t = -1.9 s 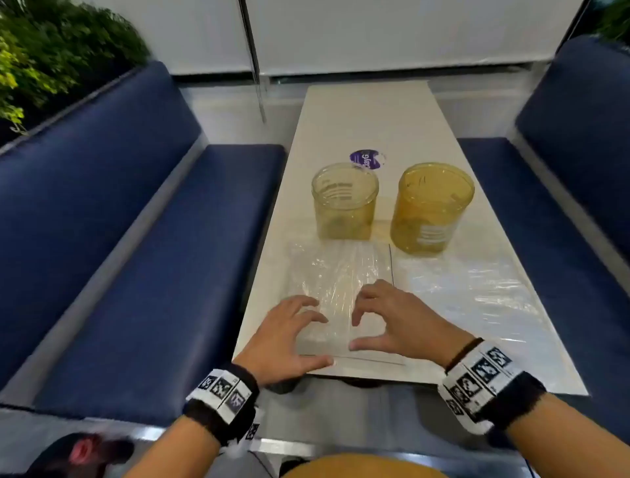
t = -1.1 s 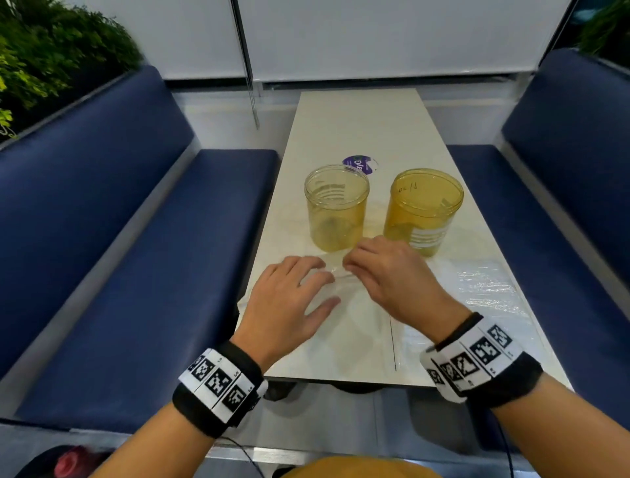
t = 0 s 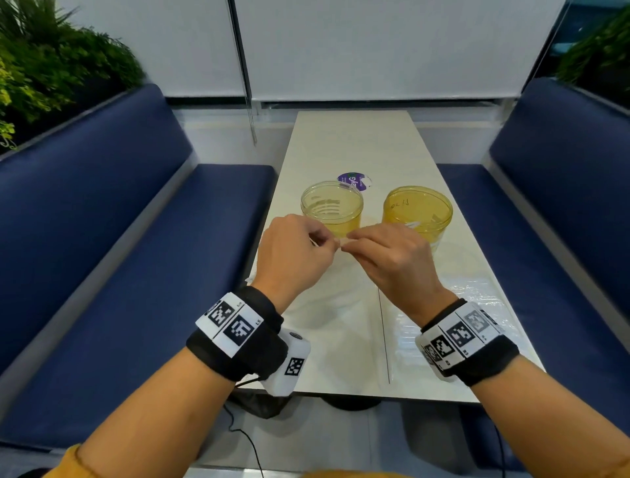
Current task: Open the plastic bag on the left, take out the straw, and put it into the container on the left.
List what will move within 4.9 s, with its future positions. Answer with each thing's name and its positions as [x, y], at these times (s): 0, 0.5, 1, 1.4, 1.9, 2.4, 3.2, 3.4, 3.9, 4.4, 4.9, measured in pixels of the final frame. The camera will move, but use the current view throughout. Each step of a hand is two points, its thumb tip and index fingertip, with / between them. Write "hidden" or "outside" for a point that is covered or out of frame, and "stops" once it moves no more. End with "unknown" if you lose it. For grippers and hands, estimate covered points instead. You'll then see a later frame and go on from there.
clear plastic zip bag: [335, 284] [337, 290] [348, 297] [353, 289] [349, 280] [361, 281] [374, 299] [378, 299] [378, 295] [370, 292] [348, 297]
bunch of clear wrapped straws: hidden hidden hidden hidden hidden hidden hidden hidden hidden [354, 229] [328, 216]
left hand: [339, 235]/[336, 243] [346, 241]/[346, 244] [358, 249]/[362, 250] [349, 252]/[356, 249] [289, 231]/[313, 221] [323, 249]/[329, 212] [358, 259]/[365, 215] [353, 260]/[362, 220] [368, 261]/[366, 234] [380, 239]/[355, 222] [347, 229]/[337, 228]
right hand: [350, 242]/[353, 244] [355, 238]/[358, 243] [362, 243]/[370, 268] [365, 252]/[374, 272] [426, 239]/[422, 243] [425, 237]/[424, 233] [359, 259]/[370, 258] [370, 273]/[373, 263] [391, 259]/[365, 248] [349, 222]/[345, 209] [310, 214]/[342, 224]

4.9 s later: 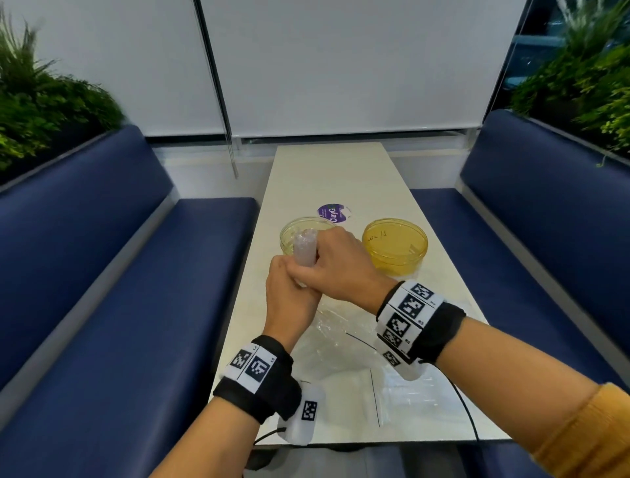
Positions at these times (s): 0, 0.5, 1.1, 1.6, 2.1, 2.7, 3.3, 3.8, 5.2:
clear plastic zip bag: [330, 340] [315, 334] [310, 322] [308, 327] [315, 341] [319, 351] [316, 333] [304, 338] [298, 313]
bunch of clear wrapped straws: [305, 258] [330, 138] [307, 232] [301, 234] [301, 234] [301, 234] hidden hidden hidden
bunch of clear wrapped straws: hidden hidden hidden hidden hidden [308, 296] [286, 259] [282, 246] [308, 222]
left hand: [324, 269]/[314, 270] [302, 297]/[287, 268] [288, 288]/[285, 263] [299, 287]/[290, 259] [302, 304]/[298, 268] [331, 309]/[305, 268] [300, 268]/[290, 275] [303, 267]/[293, 259] [283, 278]/[274, 251]
right hand: [286, 259]/[318, 268] [321, 112]/[338, 130] [290, 233]/[317, 222] [294, 271]/[308, 283] [314, 320]/[320, 301] [315, 293]/[313, 274] [268, 255]/[290, 231] [264, 245]/[276, 243] [294, 220]/[311, 182]

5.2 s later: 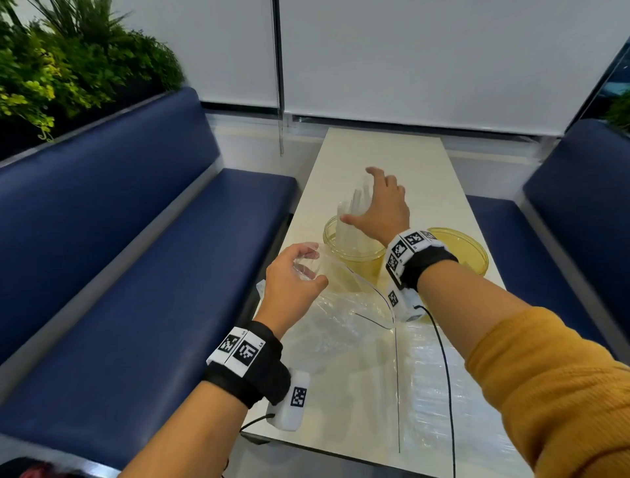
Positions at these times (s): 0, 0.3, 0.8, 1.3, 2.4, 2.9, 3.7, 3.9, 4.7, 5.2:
clear plastic zip bag: [335, 317] [337, 319] [342, 327] [338, 338] [354, 339] [346, 335] [340, 321] [341, 322] [352, 342] [358, 350]
bunch of clear wrapped straws: hidden hidden hidden hidden [342, 250] [350, 209] [358, 225] hidden hidden hidden
left hand: [324, 277]/[319, 247] [328, 277]/[324, 246] [345, 286]/[340, 246] [342, 300]/[339, 258] [351, 260]/[343, 249] [353, 281]/[327, 257] [322, 279]/[319, 244] [325, 280]/[321, 245] [348, 307]/[358, 256] [373, 315]/[358, 260]
right hand: [342, 215]/[368, 176] [347, 219]/[348, 210] [336, 290]/[346, 284] [344, 317]/[334, 296] [322, 246]/[342, 239] [338, 183]/[366, 207] [348, 227]/[365, 179] [355, 228]/[355, 218] [356, 317]/[360, 296] [365, 296]/[365, 272]

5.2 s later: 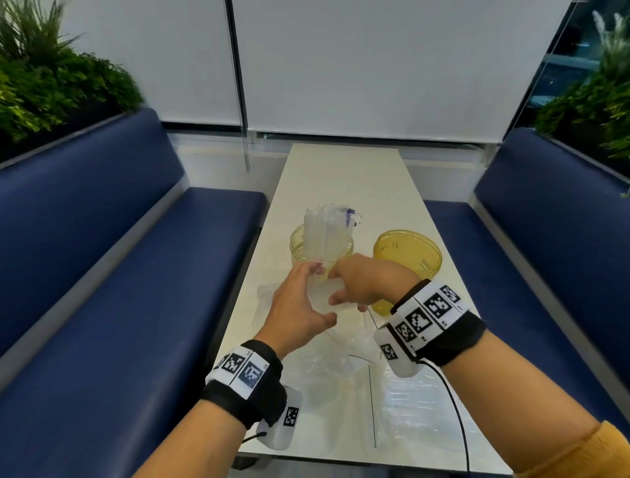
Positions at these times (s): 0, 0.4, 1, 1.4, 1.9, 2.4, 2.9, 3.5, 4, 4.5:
clear plastic zip bag: [327, 350] [326, 339] [319, 336] [300, 330] [301, 328] [303, 320] [317, 324] [311, 350] [314, 346] [310, 337]
bunch of clear wrapped straws: [323, 294] [310, 262] [309, 209] [321, 194] [318, 233] hidden hidden hidden hidden hidden
bunch of clear wrapped straws: hidden hidden hidden hidden hidden hidden hidden hidden [313, 287] [297, 243]
left hand: [339, 315]/[322, 264] [321, 273]/[313, 263] [330, 285]/[301, 262] [297, 293]/[284, 259] [292, 287]/[283, 254] [290, 284]/[283, 252] [304, 292]/[300, 242] [314, 305]/[312, 258] [329, 292]/[314, 278] [319, 280]/[298, 267]
right hand: [330, 297]/[329, 275] [291, 255]/[313, 237] [296, 179]/[318, 197] [310, 164]/[327, 178] [304, 232]/[330, 205] [306, 217]/[318, 185] [306, 270]/[319, 284] [326, 316]/[330, 301] [316, 281]/[319, 283] [283, 226]/[304, 248]

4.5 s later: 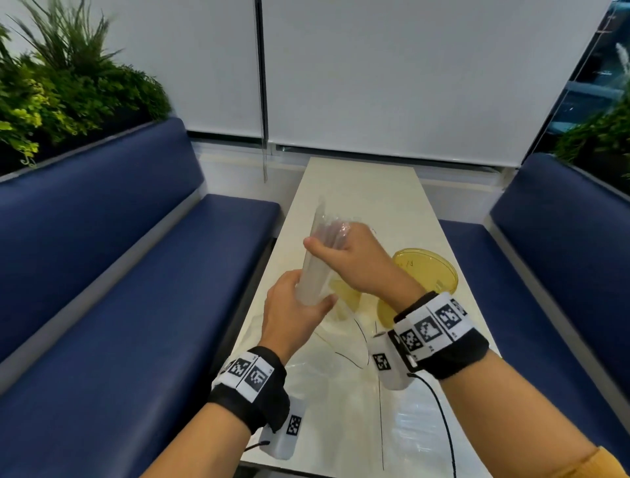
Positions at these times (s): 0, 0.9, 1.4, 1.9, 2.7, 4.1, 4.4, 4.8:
clear plastic zip bag: [325, 350] [321, 331] [323, 330] [331, 332] [329, 355] [318, 339] [311, 336] [315, 332]
bunch of clear wrapped straws: [319, 256] [338, 238] [334, 246] hidden hidden hidden hidden hidden
bunch of clear wrapped straws: hidden hidden hidden hidden hidden [344, 211] [348, 190] [342, 206]
left hand: [337, 293]/[316, 279] [313, 292]/[304, 261] [316, 289]/[308, 260] [324, 294]/[318, 259] [322, 313]/[333, 270] [336, 291]/[306, 265] [321, 290]/[303, 262] [318, 286]/[304, 258]
right hand: [307, 238]/[326, 262] [329, 224]/[350, 234] [331, 248]/[338, 218] [334, 242]/[326, 220] [341, 335]/[342, 320] [336, 186]/[344, 203] [339, 167]/[353, 187] [329, 182]/[344, 198]

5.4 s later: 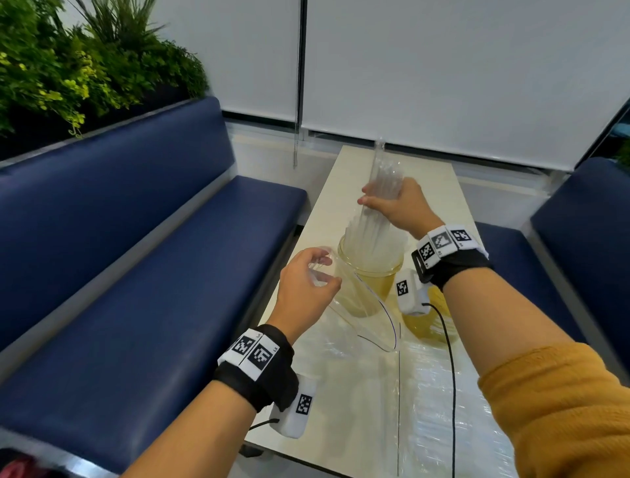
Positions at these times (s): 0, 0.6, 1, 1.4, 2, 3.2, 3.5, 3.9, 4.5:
clear plastic zip bag: [343, 328] [346, 328] [348, 326] [353, 325] [355, 325] [345, 355] [349, 346] [346, 349] [337, 341]
bunch of clear wrapped straws: [376, 212] [381, 225] hidden hidden hidden hidden hidden hidden hidden
bunch of clear wrapped straws: hidden hidden hidden hidden hidden [359, 305] [349, 269] [345, 266] [397, 197]
left hand: [341, 276]/[332, 249] [343, 275]/[336, 250] [343, 274]/[337, 249] [338, 275]/[343, 249] [342, 291]/[353, 250] [376, 325]/[359, 283] [359, 281]/[349, 279] [359, 288]/[353, 267] [354, 289]/[341, 267]
right hand: [361, 199]/[364, 191] [358, 220]/[408, 166] [368, 209]/[373, 209] [357, 205]/[361, 186] [379, 219]/[382, 232] [374, 296]/[365, 288] [349, 266]/[358, 243] [330, 258]/[353, 284] [406, 162]/[402, 191]

